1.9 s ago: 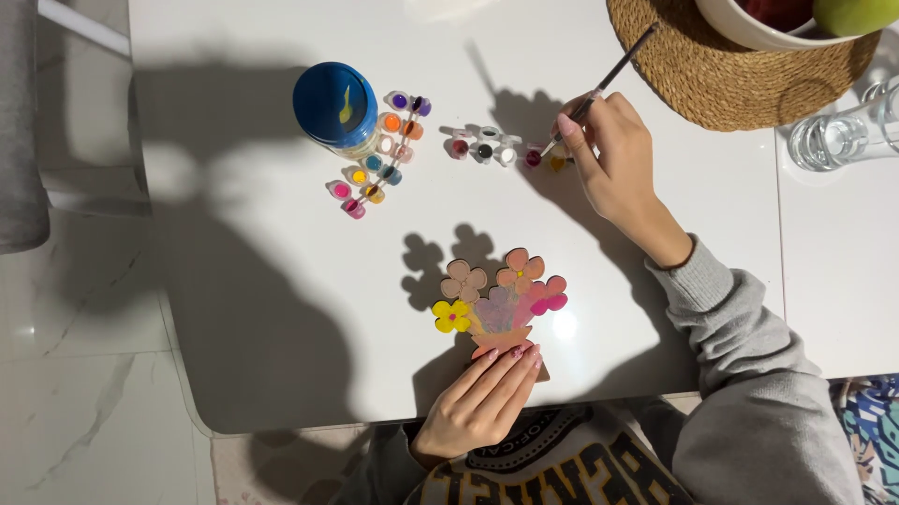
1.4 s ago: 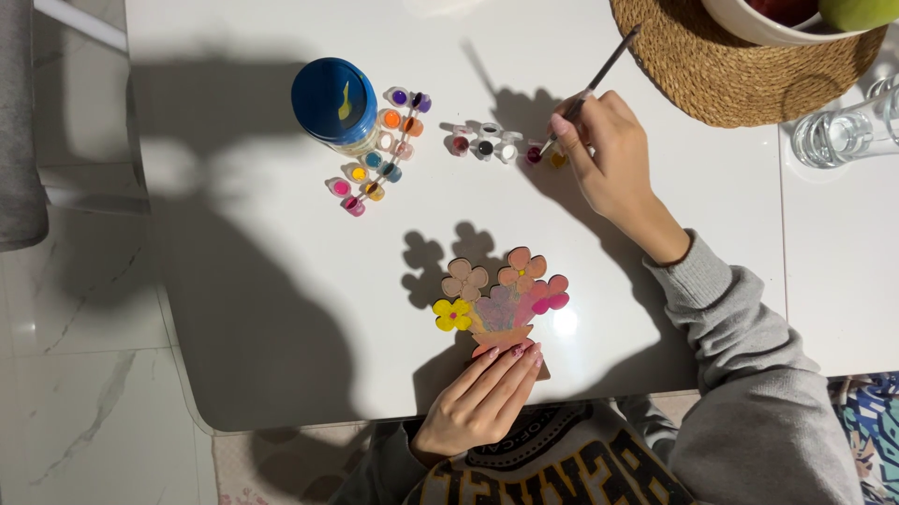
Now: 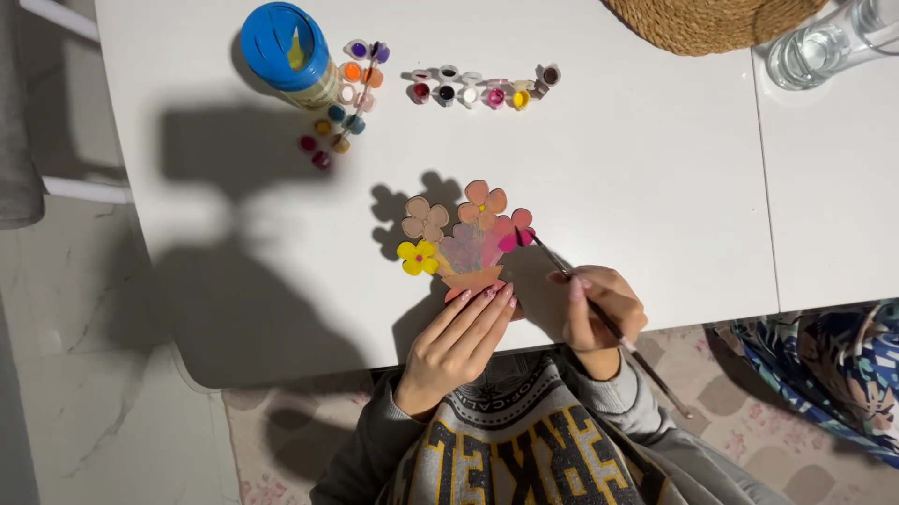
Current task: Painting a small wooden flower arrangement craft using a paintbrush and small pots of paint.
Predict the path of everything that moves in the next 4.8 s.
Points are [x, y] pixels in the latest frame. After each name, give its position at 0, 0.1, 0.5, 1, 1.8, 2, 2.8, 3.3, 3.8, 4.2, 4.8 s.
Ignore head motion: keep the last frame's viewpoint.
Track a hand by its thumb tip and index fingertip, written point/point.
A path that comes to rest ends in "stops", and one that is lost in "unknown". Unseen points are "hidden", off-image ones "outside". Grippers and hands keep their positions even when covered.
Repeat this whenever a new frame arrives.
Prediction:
thin dark-handled paintbrush: [607, 321] [599, 316] [599, 314] [598, 312] [693, 219] [672, 212] [651, 227] [684, 254] [643, 268] [647, 281] [613, 312]
right hand: [566, 277]/[585, 294] [559, 276]/[576, 297] [553, 267]/[568, 281] [550, 260]/[562, 269] [637, 203]/[641, 218] [611, 197]/[617, 214] [569, 209]/[582, 223] [611, 219]/[621, 235] [573, 230]/[587, 246] [582, 237]/[595, 255] [573, 281]/[591, 282]

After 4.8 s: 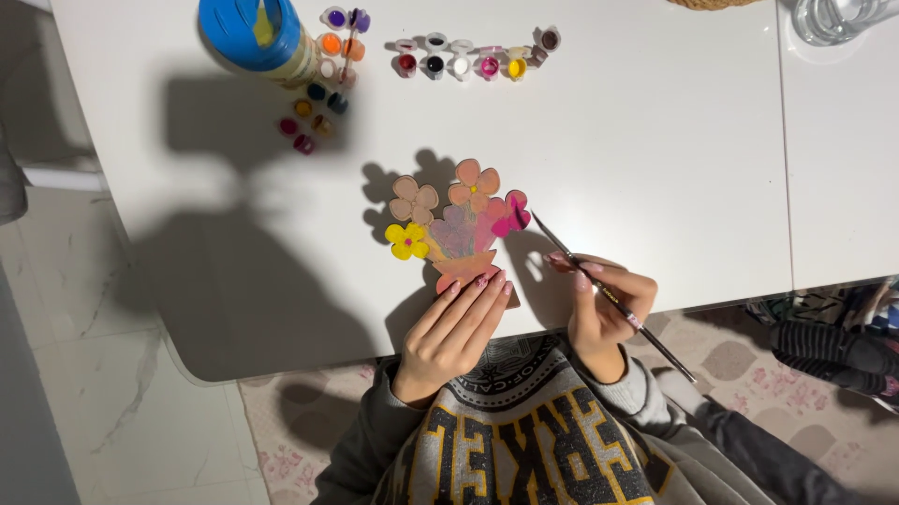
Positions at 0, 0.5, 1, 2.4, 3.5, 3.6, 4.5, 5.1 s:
thin dark-handled paintbrush: [614, 299] [589, 309] [589, 310] [592, 305] [592, 305] [597, 309] [595, 299] [607, 306]
right hand: [572, 266]/[591, 266] [554, 270]/[561, 287] [555, 270]/[561, 281] [551, 258]/[564, 269] [554, 254]/[563, 268] [561, 263]/[572, 277] [557, 252]/[564, 265] [568, 255]/[578, 269]

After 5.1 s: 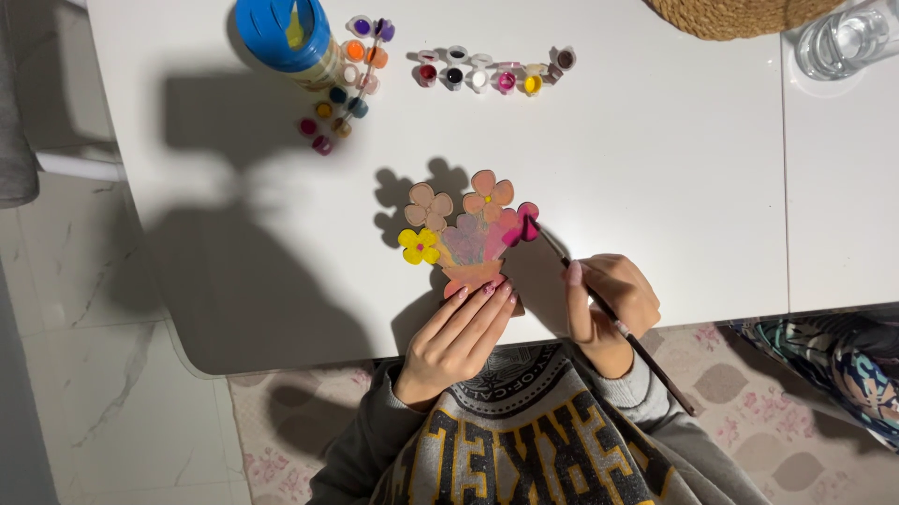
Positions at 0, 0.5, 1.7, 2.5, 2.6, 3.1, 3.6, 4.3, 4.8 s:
thin dark-handled paintbrush: [610, 314] [618, 317] [608, 311] [602, 307] [604, 313] [603, 307] [603, 298] stops
right hand: [572, 263]/[582, 278] [578, 265]/[590, 280] [568, 262]/[580, 276] [566, 258]/[576, 270] [564, 265]/[574, 278] [571, 257]/[581, 273] [569, 252]/[578, 265] stops

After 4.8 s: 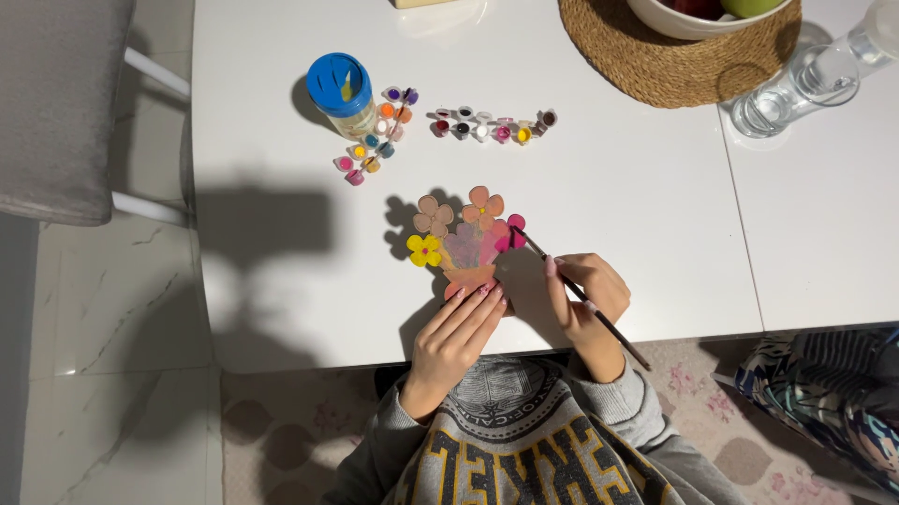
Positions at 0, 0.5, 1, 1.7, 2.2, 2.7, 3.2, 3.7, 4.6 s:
thin dark-handled paintbrush: [582, 297] [638, 245] [633, 140] [599, 118] [591, 118] [593, 118] [692, 199] [573, 340] [545, 312]
left hand: [493, 307]/[507, 297] [492, 299]/[506, 290] [489, 289]/[504, 272] [492, 288]/[501, 269] [492, 291]/[501, 272] [491, 292]/[500, 273] [483, 295]/[496, 278] [492, 297]/[498, 292] [490, 302]/[500, 300]
right hand: [548, 261]/[556, 271] [607, 214]/[614, 218] [601, 144]/[603, 139] [564, 122]/[565, 122] [557, 126]/[557, 126] [559, 123]/[559, 123] [674, 191]/[681, 188] [549, 319]/[562, 319] [529, 286]/[537, 288]

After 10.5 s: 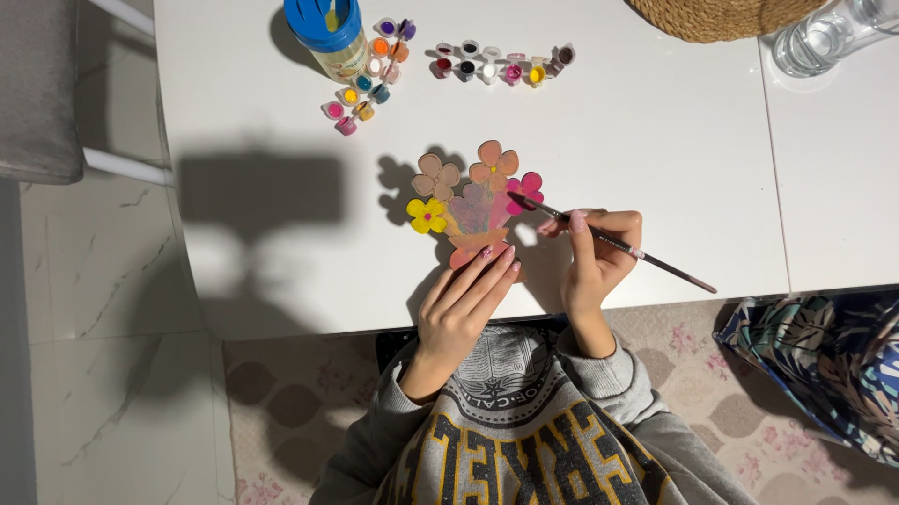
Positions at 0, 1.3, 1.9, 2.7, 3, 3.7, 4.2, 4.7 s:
thin dark-handled paintbrush: [612, 241] [607, 246] [601, 263] [598, 261] [599, 262] [639, 262] [722, 126] [665, 103]
left hand: [501, 275]/[520, 264] [499, 275]/[518, 265] [501, 277]/[516, 268] [500, 275]/[515, 269] [500, 274]/[515, 267] [500, 274]/[517, 266] [510, 281]/[521, 264] [504, 271]/[520, 244]
right hand: [575, 212]/[581, 218] [567, 215]/[574, 224] [563, 226]/[569, 237] [556, 226]/[565, 240] [560, 224]/[567, 239] [602, 224]/[616, 231] [676, 113]/[690, 107] [623, 103]/[625, 100]

